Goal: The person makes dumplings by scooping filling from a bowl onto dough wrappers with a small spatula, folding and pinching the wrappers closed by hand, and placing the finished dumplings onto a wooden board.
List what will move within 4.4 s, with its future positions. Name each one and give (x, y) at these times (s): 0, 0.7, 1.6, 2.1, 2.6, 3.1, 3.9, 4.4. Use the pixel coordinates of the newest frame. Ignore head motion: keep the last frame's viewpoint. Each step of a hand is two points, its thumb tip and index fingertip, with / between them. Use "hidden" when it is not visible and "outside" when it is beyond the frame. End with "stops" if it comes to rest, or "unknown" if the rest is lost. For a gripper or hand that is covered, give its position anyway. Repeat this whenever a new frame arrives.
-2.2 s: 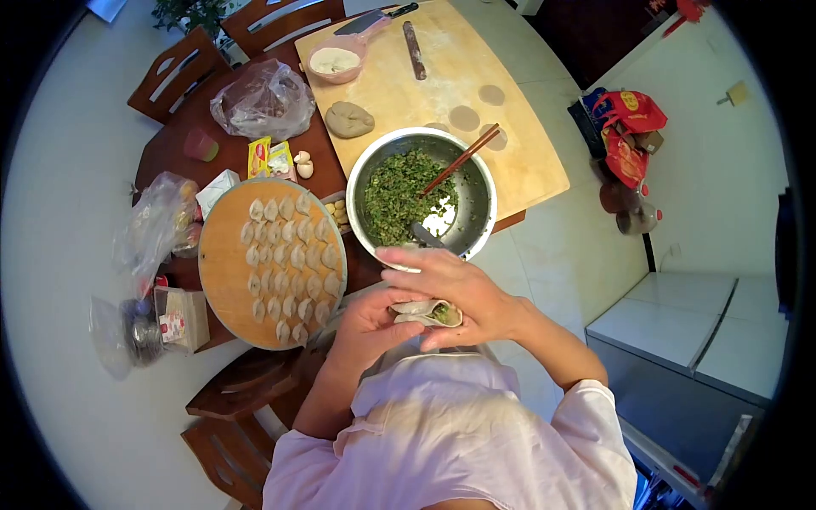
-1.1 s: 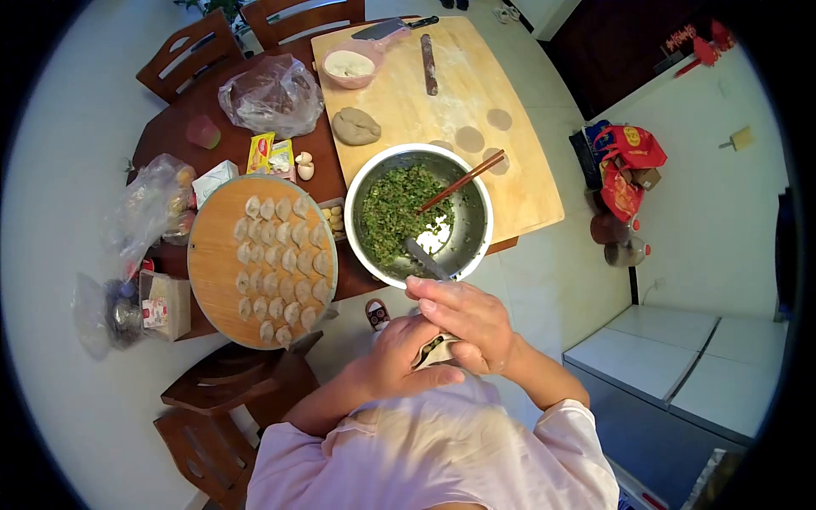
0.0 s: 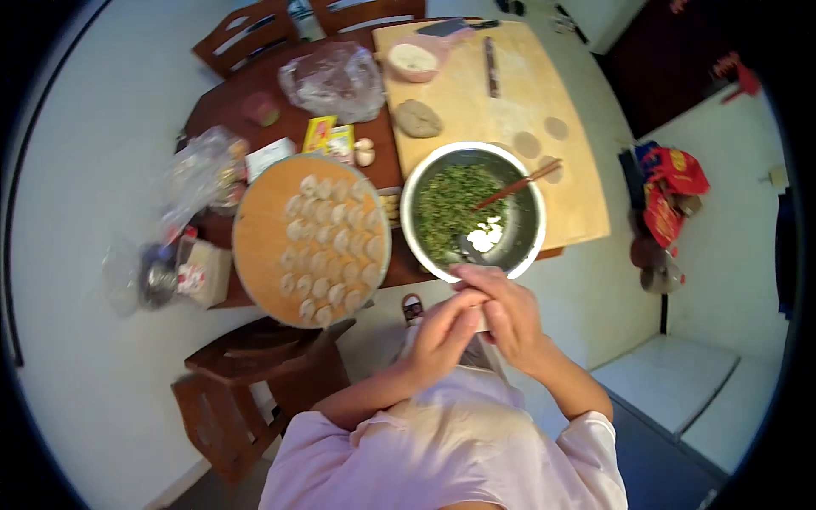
filled dumpling: (482, 321) hidden (373, 321) (362, 314) (358, 310) (359, 310) (279, 313) (288, 307)
left hand: (471, 310)/(487, 303) (442, 341)/(445, 342) (360, 324)/(362, 285) (338, 315)/(353, 284) (338, 314)/(336, 274) (357, 323)/(342, 268) (279, 317)/(278, 316) (288, 310)/(281, 308)
right hand: (487, 303)/(464, 272) (436, 341)/(418, 318) (370, 331)/(363, 294) (366, 320)/(355, 293) (369, 309)/(350, 288) (365, 316)/(352, 294) (362, 326)/(354, 312) (393, 314)/(387, 302)

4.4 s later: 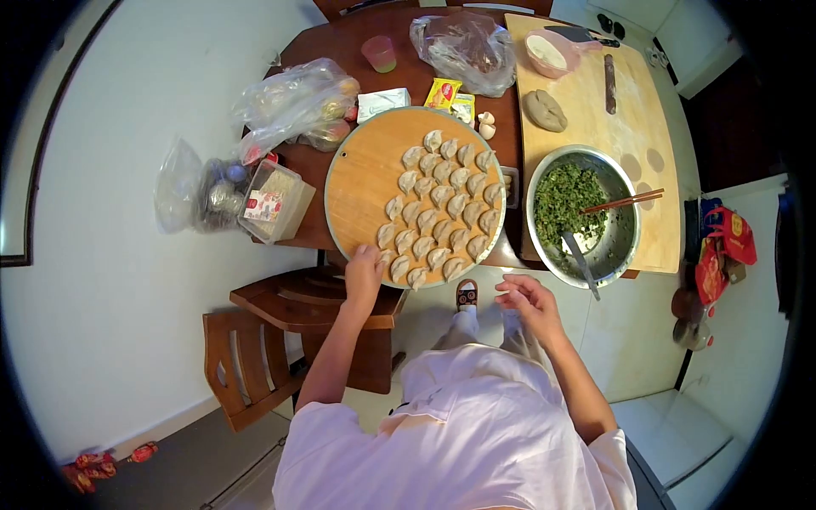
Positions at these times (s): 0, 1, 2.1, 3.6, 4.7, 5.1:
filled dumpling: (385, 259) (391, 234) stops
round dough wrapper: (645, 195) (645, 195) (621, 253) (499, 254) (570, 231) (529, 217)
small metal spatula: (580, 264) (580, 264) (580, 264) (564, 264) (599, 254) (605, 275)
left hand: (382, 263)/(377, 259) (577, 252)/(585, 210) (647, 247)/(644, 242) (510, 237)/(516, 232) (577, 206)/(589, 209) (535, 193)/(547, 194)
right hand: (512, 291)/(505, 278) (656, 206)/(659, 205) (660, 243)/(663, 228) (578, 284)/(577, 269) (609, 300)/(616, 276) (611, 296)/(616, 276)

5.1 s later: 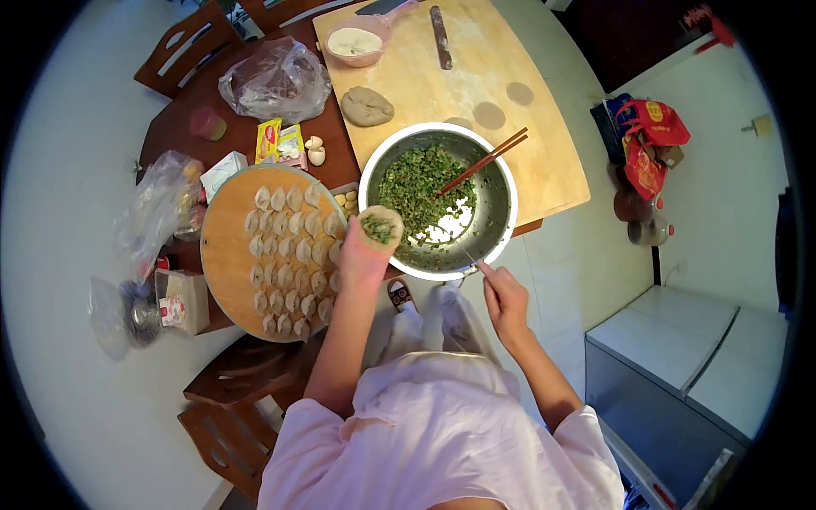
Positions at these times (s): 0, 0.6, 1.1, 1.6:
round dough wrapper: (380, 228) (348, 259) (395, 237) (405, 232)
small metal spatula: (473, 261) (425, 261) (440, 251) (437, 250)
left hand: (354, 217)/(373, 207) (322, 251)/(339, 241) (368, 224)/(389, 216) (378, 218)/(402, 209)
right hand: (485, 283)/(479, 264) (448, 280)/(440, 268) (475, 284)/(468, 265) (471, 296)/(464, 272)

